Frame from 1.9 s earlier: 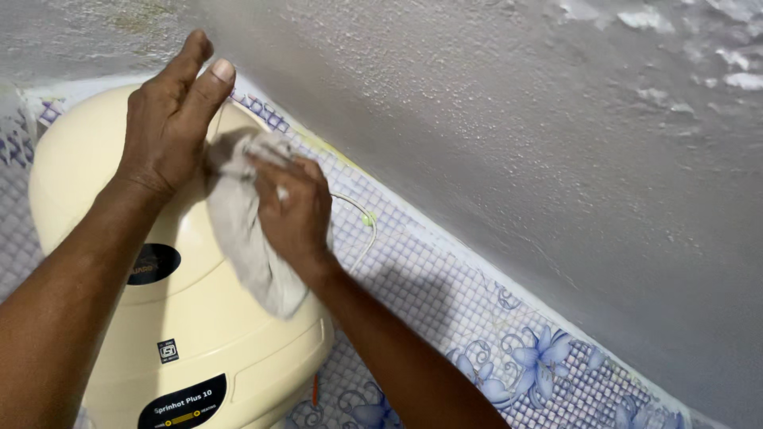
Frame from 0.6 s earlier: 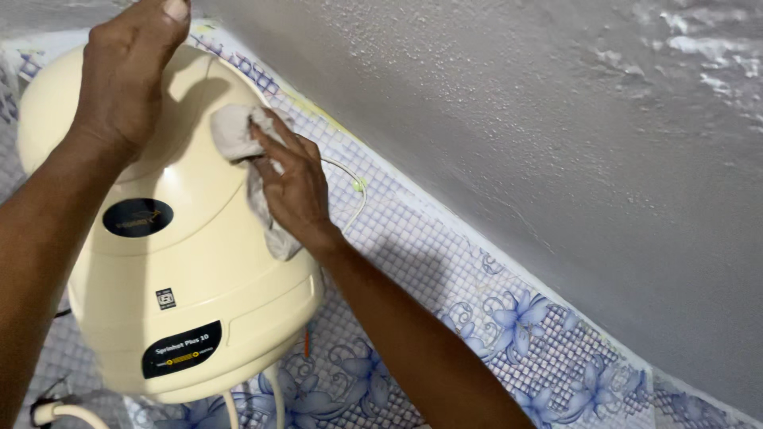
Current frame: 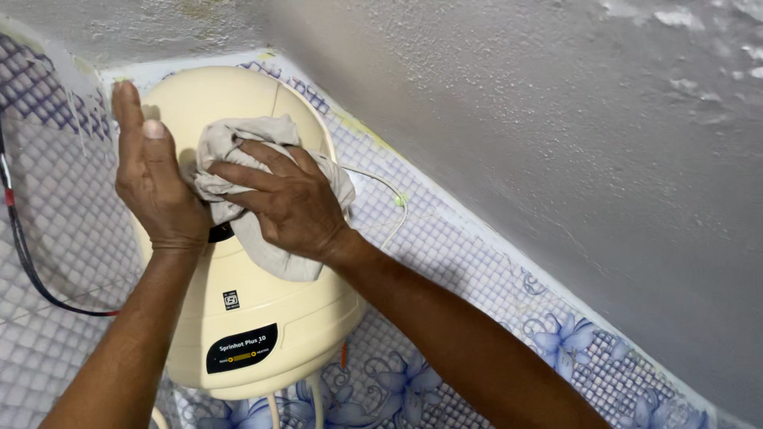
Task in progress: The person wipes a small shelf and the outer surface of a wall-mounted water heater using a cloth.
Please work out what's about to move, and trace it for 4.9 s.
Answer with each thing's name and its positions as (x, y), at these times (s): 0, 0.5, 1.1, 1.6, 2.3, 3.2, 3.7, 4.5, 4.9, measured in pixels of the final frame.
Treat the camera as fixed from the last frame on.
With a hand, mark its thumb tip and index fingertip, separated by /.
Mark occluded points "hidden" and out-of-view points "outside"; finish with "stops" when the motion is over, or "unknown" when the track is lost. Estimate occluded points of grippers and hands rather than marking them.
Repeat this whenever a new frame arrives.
light grey cloth: (256, 191) (243, 186) (257, 185) (241, 175) (243, 173) (252, 197) (256, 200) (229, 105) (204, 146)
left hand: (156, 124)/(130, 83) (163, 133)/(161, 99) (156, 132)/(123, 88) (131, 131)/(98, 86) (126, 131)/(97, 86) (146, 131)/(114, 88) (145, 130)/(109, 84) (142, 137)/(106, 93) (111, 140)/(70, 107)
right hand: (256, 186)/(215, 179) (228, 190)/(197, 183) (248, 179)/(215, 176) (235, 160)/(198, 159) (260, 156)/(226, 147) (249, 184)/(211, 176) (254, 190)/(212, 178) (222, 77)/(185, 62) (172, 131)/(145, 137)

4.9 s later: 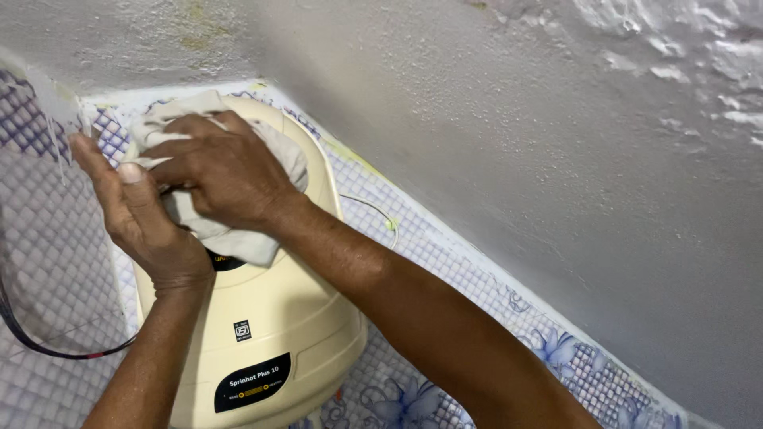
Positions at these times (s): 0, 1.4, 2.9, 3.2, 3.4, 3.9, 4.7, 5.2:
light grey cloth: (215, 176) (256, 162) (285, 143) (252, 224) (279, 147) (284, 153) (241, 219) (248, 215)
left hand: (134, 171)/(84, 138) (152, 165)/(106, 134) (163, 166)/(117, 131) (151, 161)/(104, 125) (159, 164)/(111, 128) (161, 167)/(114, 131) (144, 165)/(103, 131) (142, 160)/(100, 124)
right hand: (184, 162)/(156, 168) (265, 147)/(234, 128) (289, 127)/(273, 106) (244, 221)/(211, 223) (283, 129)/(258, 112) (280, 139)/(261, 124) (218, 225)/(191, 213) (249, 209)/(213, 208)

